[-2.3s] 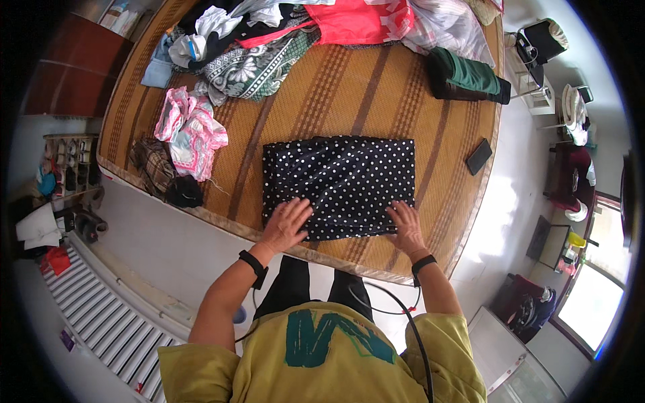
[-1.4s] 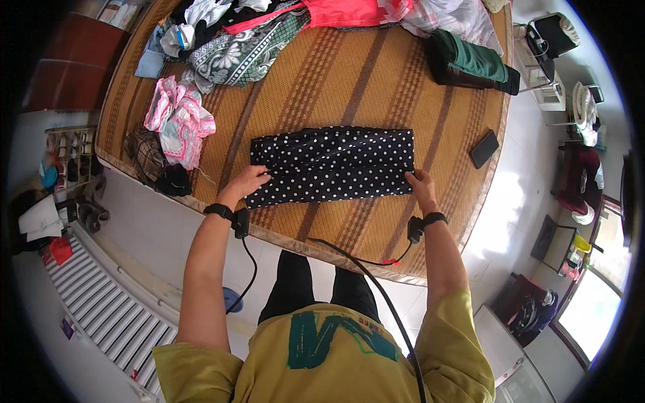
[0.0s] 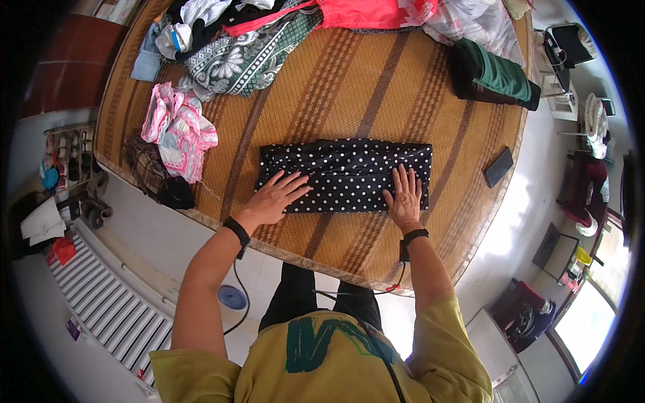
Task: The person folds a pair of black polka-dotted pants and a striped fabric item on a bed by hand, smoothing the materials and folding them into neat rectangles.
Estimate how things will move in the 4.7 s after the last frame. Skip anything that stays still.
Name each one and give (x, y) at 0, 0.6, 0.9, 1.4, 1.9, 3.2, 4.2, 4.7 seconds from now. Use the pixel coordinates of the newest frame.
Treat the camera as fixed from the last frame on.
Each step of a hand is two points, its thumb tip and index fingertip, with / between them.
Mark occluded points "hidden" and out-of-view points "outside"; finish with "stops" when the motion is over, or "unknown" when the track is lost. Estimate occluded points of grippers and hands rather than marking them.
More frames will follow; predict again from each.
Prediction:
black polka-dotted pants: (345, 176) (361, 182) (360, 179) (360, 181) (364, 193) stops
left hand: (286, 211)/(308, 187) (311, 244)/(316, 221) (311, 245)/(316, 222) (324, 235)/(315, 224) (368, 214)/(364, 220) (329, 223)/(334, 207) (351, 170)/(353, 167) (340, 159)/(335, 145)
right hand: (385, 191)/(397, 169) (320, 201)/(328, 178) (342, 215)/(341, 188) (321, 230)/(318, 213) (355, 244)/(347, 234) (383, 206)/(372, 198) (378, 207)/(373, 202) (383, 202)/(380, 200)

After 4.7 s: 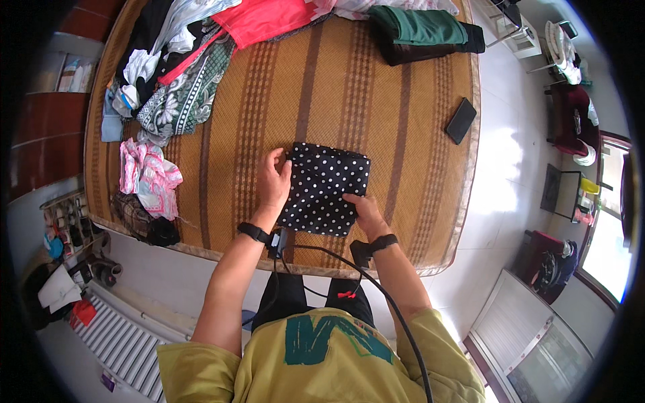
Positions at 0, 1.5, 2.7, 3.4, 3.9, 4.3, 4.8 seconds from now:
black polka-dotted pants: (324, 188) (330, 189) (331, 172) (330, 171) (350, 177) (366, 182) (426, 106)
left hand: (289, 162)/(281, 151) (328, 196)/(341, 176) (309, 154)/(299, 145) (337, 194)/(348, 165) (334, 181)/(341, 185) (352, 207)/(349, 179) (309, 171)/(296, 128)
right hand: (345, 191)/(343, 190) (343, 221)/(328, 205) (354, 158)/(365, 165) (351, 157)/(352, 139) (364, 176)/(347, 177) (379, 173)/(363, 173) (441, 110)/(431, 108)

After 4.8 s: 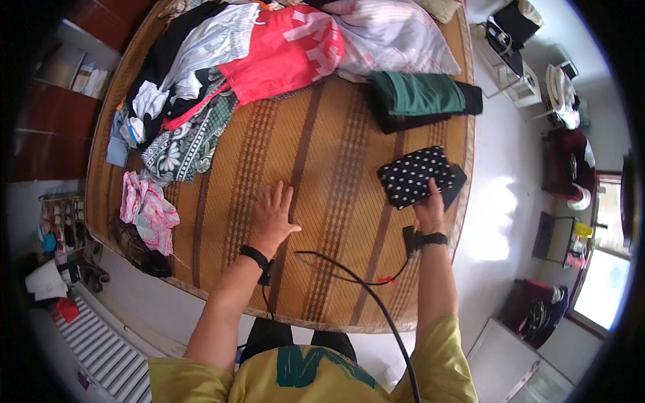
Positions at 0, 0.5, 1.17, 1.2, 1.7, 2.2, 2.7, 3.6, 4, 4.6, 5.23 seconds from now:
black polka-dotted pants: (415, 176) (422, 147) stops
pink striped lace-edged cloth: (149, 212) (149, 212) (149, 212) (149, 212) (148, 205) (209, 333) (258, 363) outside hidden outside (245, 360)
left hand: (298, 230)/(289, 188) (304, 235)/(295, 192) (303, 222)/(296, 193) (295, 219)/(288, 193) (163, 217)/(157, 208) (218, 320)/(216, 299) (238, 339)/(242, 326) unknown
right hand: (430, 178)/(421, 175) (433, 149)/(423, 148) (315, 259)/(320, 225) (315, 258)/(320, 225) (319, 249)/(322, 219) (219, 308)/(224, 287) (324, 341)/(308, 325) outside unknown

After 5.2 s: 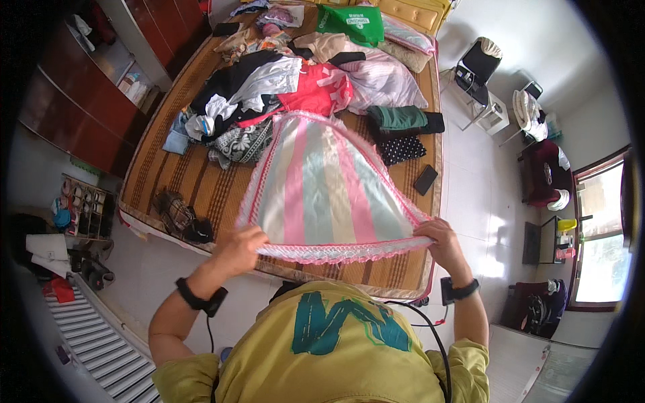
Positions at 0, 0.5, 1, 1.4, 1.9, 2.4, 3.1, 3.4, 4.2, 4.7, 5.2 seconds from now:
pink striped lace-edged cloth: (322, 191) (327, 208) (326, 219) (329, 221) (342, 227) (341, 216) (341, 189) (336, 206) (333, 224) stops
left hand: (256, 243)/(263, 242) (293, 243)/(297, 242) (231, 331)/(268, 307) (381, 268)/(390, 251) (304, 237)/(301, 230) (272, 208)/(269, 208) (242, 199)/(250, 193) (258, 235)/(263, 232) (255, 251)/(260, 246) (312, 228)/(312, 209) (268, 161)/(258, 168)
right hand: (423, 240)/(418, 233) (396, 215)/(391, 216) (417, 130)/(410, 116) (406, 188)/(399, 182) (403, 260)/(412, 248) (415, 225)/(411, 224) (452, 231)/(455, 225) (422, 260)/(424, 254) (412, 279)/(417, 273) (358, 234)/(361, 218) (416, 201)/(425, 198)

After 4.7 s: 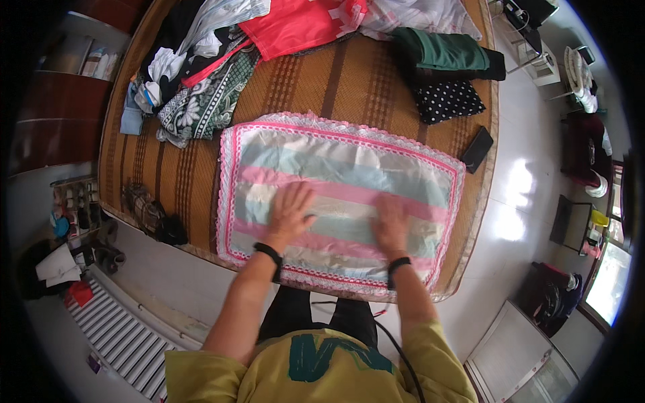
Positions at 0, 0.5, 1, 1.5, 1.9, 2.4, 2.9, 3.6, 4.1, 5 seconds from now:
pink striped lace-edged cloth: (338, 205) (340, 202) (342, 196) (339, 198) (339, 198) (339, 198) (339, 198) (337, 194) (342, 181) (340, 189)
left hand: (310, 216)/(309, 190) (242, 121)/(232, 131) (256, 128)/(247, 112) (271, 153)/(266, 127) (293, 185)/(292, 160) (244, 226)/(237, 203) (246, 259)/(255, 243) (232, 242)/(239, 239) (233, 176)/(226, 173) (222, 193)/(216, 195)
right hand: (375, 221)/(380, 199) (459, 176)/(470, 171) (457, 171)/(470, 162) (425, 186)/(439, 168) (394, 205)/(407, 185) (415, 255)/(428, 237) (402, 286)/(400, 267) (418, 277)/(415, 265) (449, 224)/(451, 220) (448, 246)/(449, 249)

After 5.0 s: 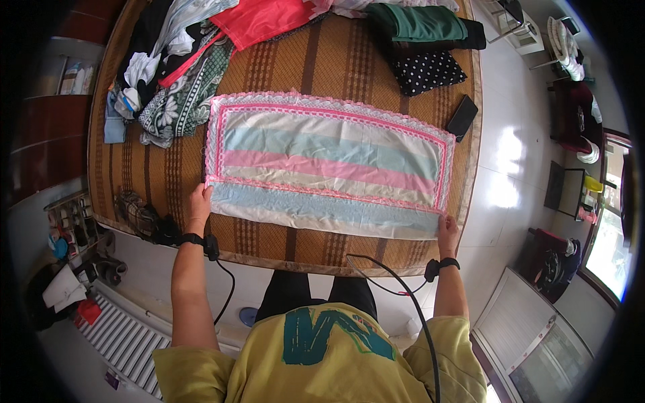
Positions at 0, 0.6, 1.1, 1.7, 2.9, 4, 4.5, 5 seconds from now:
pink striped lace-edged cloth: (328, 169) (329, 169) (319, 276) (327, 173) (327, 193) (327, 195) (327, 192) (328, 179)
left hand: (212, 187)/(206, 190) (213, 186)/(207, 189) (190, 254)/(192, 253) (194, 110)/(188, 106) (210, 154)/(209, 148) (250, 245)/(256, 226) (232, 227)/(239, 222) (215, 177)/(212, 172)
right hand: (441, 217)/(443, 219) (437, 218)/(438, 221) (449, 277)/(448, 278) (470, 143)/(471, 146) (450, 188)/(453, 181) (391, 257)/(393, 239) (412, 245)/(408, 236) (434, 205)/(435, 205)

